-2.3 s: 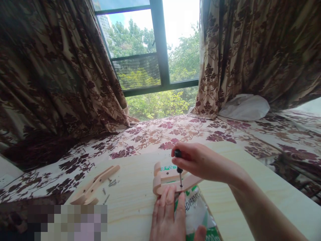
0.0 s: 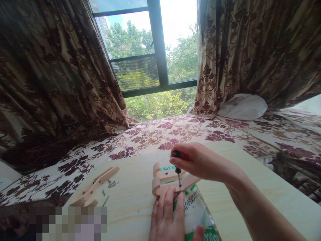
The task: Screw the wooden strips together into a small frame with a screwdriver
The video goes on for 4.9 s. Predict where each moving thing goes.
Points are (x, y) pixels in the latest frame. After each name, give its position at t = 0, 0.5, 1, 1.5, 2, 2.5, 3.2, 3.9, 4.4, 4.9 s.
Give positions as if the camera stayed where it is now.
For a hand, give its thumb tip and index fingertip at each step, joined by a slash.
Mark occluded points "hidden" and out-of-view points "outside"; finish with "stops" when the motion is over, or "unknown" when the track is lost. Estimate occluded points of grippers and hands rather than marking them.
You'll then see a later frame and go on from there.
black-handled screwdriver: (178, 169) (177, 167) (177, 161) (176, 158) (177, 158) (174, 158) (175, 157) stops
left hand: (194, 223)/(182, 194) (194, 217)/(181, 192) (194, 203)/(181, 183) (185, 188)/(180, 179) (192, 205)/(181, 183) (190, 205)/(182, 185) (192, 204)/(181, 183) (196, 203)/(182, 184) stops
right hand: (172, 161)/(177, 165) (170, 156)/(172, 160) (171, 153)/(174, 158) (170, 149)/(174, 154) (172, 152)/(175, 154) (169, 152)/(170, 153) (170, 150)/(173, 152) (172, 153)/(172, 153) stops

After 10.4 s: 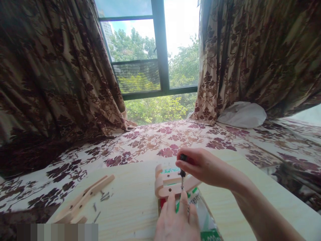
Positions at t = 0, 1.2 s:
left hand: (180, 216)/(187, 198) (183, 217)/(192, 207)

